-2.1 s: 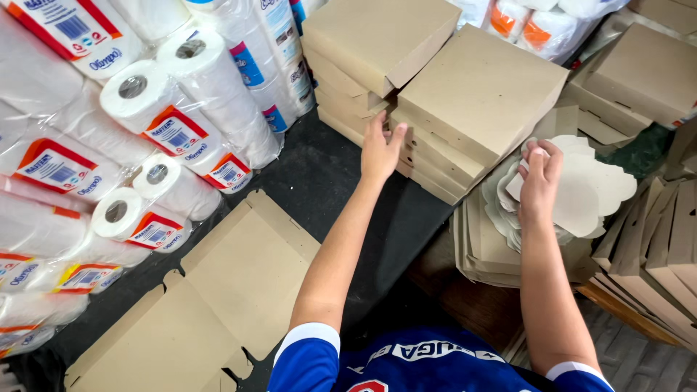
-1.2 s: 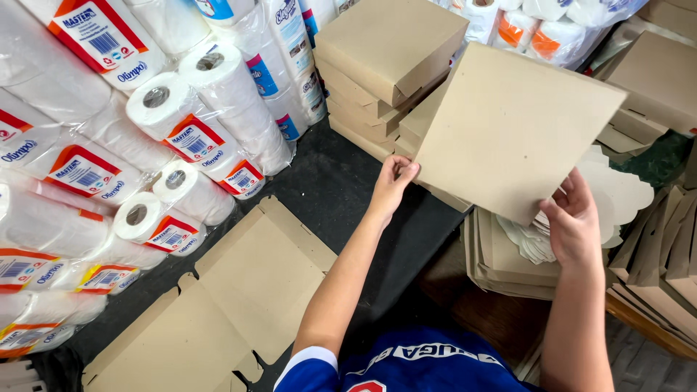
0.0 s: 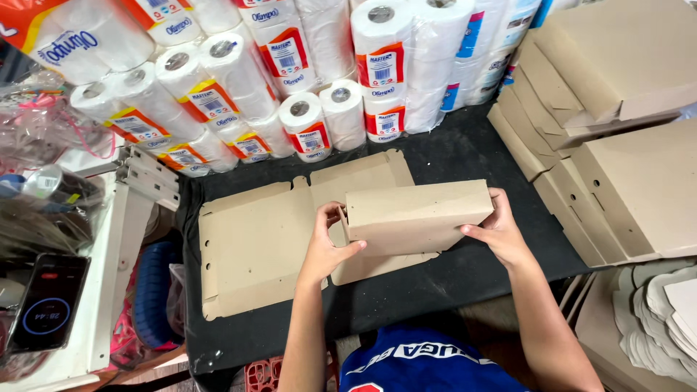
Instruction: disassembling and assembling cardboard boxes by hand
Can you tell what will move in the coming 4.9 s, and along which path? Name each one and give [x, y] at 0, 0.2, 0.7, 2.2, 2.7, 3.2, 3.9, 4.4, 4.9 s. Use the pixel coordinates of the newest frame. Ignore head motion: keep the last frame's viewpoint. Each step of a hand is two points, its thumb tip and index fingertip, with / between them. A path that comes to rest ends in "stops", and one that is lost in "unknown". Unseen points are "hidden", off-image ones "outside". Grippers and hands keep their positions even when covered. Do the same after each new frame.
brown cardboard pizza box: [417, 218] [400, 222] [391, 222] [386, 198] [378, 196] [376, 198] [372, 201] [377, 207] [360, 206]
left hand: [368, 248]/[342, 208] [358, 254]/[330, 221] [350, 245]/[323, 211] [349, 224]/[339, 215] [342, 225]/[327, 216] [330, 208]/[328, 222] [311, 220]/[317, 213] [341, 217]/[324, 198] [309, 201]/[279, 177]
right hand: [459, 229]/[478, 196] [443, 231]/[465, 199] [436, 235]/[450, 198] [433, 204]/[436, 196] [451, 212]/[432, 201] [429, 224]/[433, 196] [436, 215]/[432, 194] [438, 212]/[437, 188] [416, 246]/[413, 243]

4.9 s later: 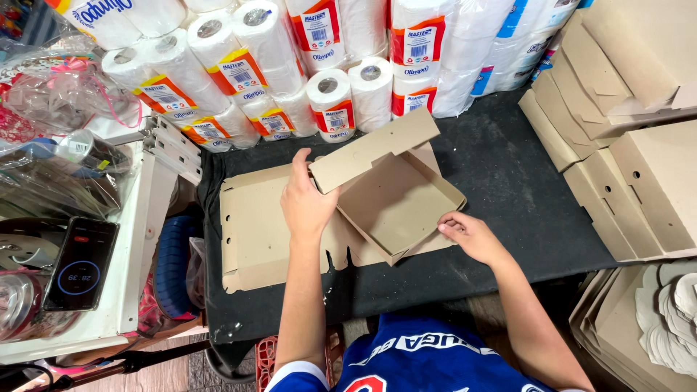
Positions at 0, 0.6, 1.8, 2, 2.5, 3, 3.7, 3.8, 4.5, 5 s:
brown cardboard pizza box: [387, 185] [347, 178] [324, 182] [323, 181] [330, 178] [334, 180] [331, 181] [333, 178] stops
left hand: [337, 177]/[308, 151] [250, 189]/[237, 186] [373, 206]/[371, 194] [388, 198]/[394, 198] [398, 194]/[398, 176] [415, 190]/[414, 188] [412, 187]/[410, 178] [413, 187]/[411, 174] [415, 192]/[415, 181] [417, 186]/[416, 173]
right hand: [439, 229]/[435, 226] [444, 195]/[441, 175] [398, 200]/[396, 172] [399, 198]/[396, 173] [396, 207]/[410, 200] [419, 204]/[428, 209] [418, 202]/[427, 205] stops

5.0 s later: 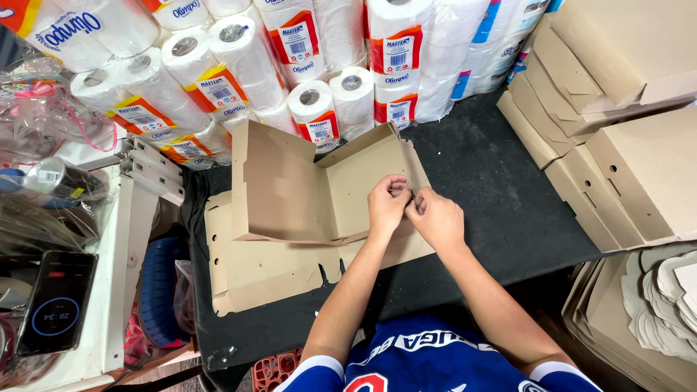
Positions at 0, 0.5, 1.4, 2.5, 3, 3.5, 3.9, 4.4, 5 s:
brown cardboard pizza box: [326, 187] [330, 184] [346, 182] [371, 184] [366, 183] [321, 222] [319, 230] stops
left hand: [408, 194]/[406, 181] [409, 203]/[400, 190] [412, 229]/[413, 228] [417, 232]/[412, 224] [417, 228]/[404, 228] [400, 202]/[400, 203] [376, 196]/[368, 184] [371, 191]/[363, 189] [373, 187]/[363, 191]
right hand: [415, 206]/[420, 210] [420, 208]/[424, 213] [422, 226]/[422, 225] [420, 232]/[422, 235] [411, 221]/[417, 214] [393, 204]/[409, 189] [388, 202]/[397, 193] [383, 198]/[392, 196] [385, 191]/[393, 198]

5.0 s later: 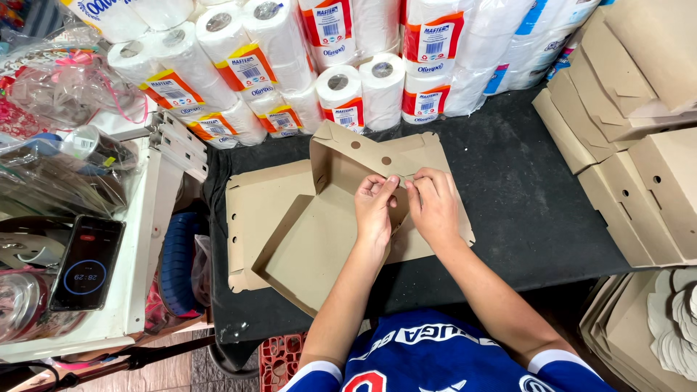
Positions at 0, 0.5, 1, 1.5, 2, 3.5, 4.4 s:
brown cardboard pizza box: [335, 216] [337, 212] [336, 211] [337, 207] [339, 204] [355, 215] [377, 219]
left hand: [396, 177]/[385, 180] [402, 177]/[395, 176] [402, 178]/[400, 179] [401, 177]/[401, 178] [391, 169]/[389, 165] [360, 153]/[358, 158] [361, 132]/[367, 128]
right hand: [408, 181]/[415, 190] [412, 178]/[420, 188] [410, 178]/[418, 190] [412, 179]/[419, 188] [419, 194]/[424, 192] [385, 189]/[379, 137] [399, 127]/[379, 120]

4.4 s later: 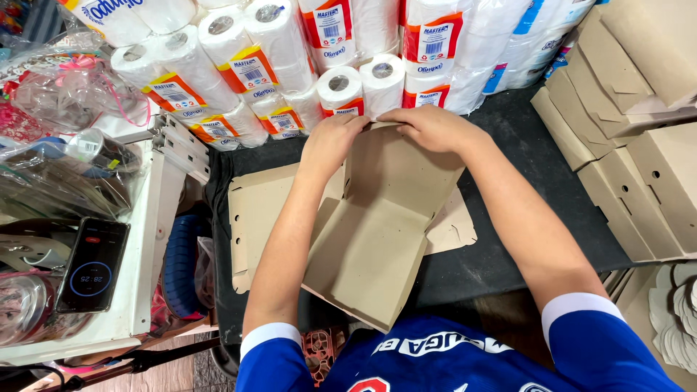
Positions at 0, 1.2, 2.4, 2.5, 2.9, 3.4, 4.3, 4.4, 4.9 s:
brown cardboard pizza box: [379, 216] [424, 211] [429, 212] [430, 210] [430, 211] [426, 213] [403, 172] [404, 174] [399, 161]
left hand: [363, 129]/[368, 126] [369, 128]/[364, 126] [373, 124]/[367, 124] [375, 127]/[368, 124] [367, 126]/[361, 125] [358, 130]/[351, 130] [416, 243]/[406, 229] [426, 249]/[416, 231] [386, 229]/[393, 228]
right hand: [400, 124]/[380, 117] [389, 129]/[387, 127] [392, 130]/[387, 130] [393, 129]/[388, 129] [395, 131]/[388, 129] [391, 111]/[390, 107] [437, 104]/[430, 78] [437, 103]/[426, 76] [433, 190]/[427, 184]

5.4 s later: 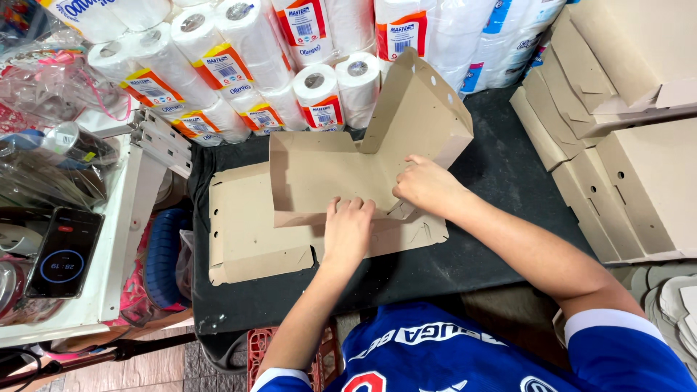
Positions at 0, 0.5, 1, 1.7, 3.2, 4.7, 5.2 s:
brown cardboard pizza box: [372, 158] [382, 175] [384, 175] [387, 170] [360, 194] [384, 198] [385, 219]
left hand: [363, 223]/[368, 217] [388, 234]/[392, 231] [402, 223]/[407, 225] [398, 223]/[403, 227] [406, 228]/[397, 227] [439, 222]/[438, 224] [430, 209]/[441, 200]
right hand: [407, 190]/[407, 197] [421, 211]/[426, 219] [428, 209]/[430, 217] [429, 209]/[414, 215] [424, 224]/[419, 219] [442, 222]/[462, 203] [450, 208]/[448, 212]

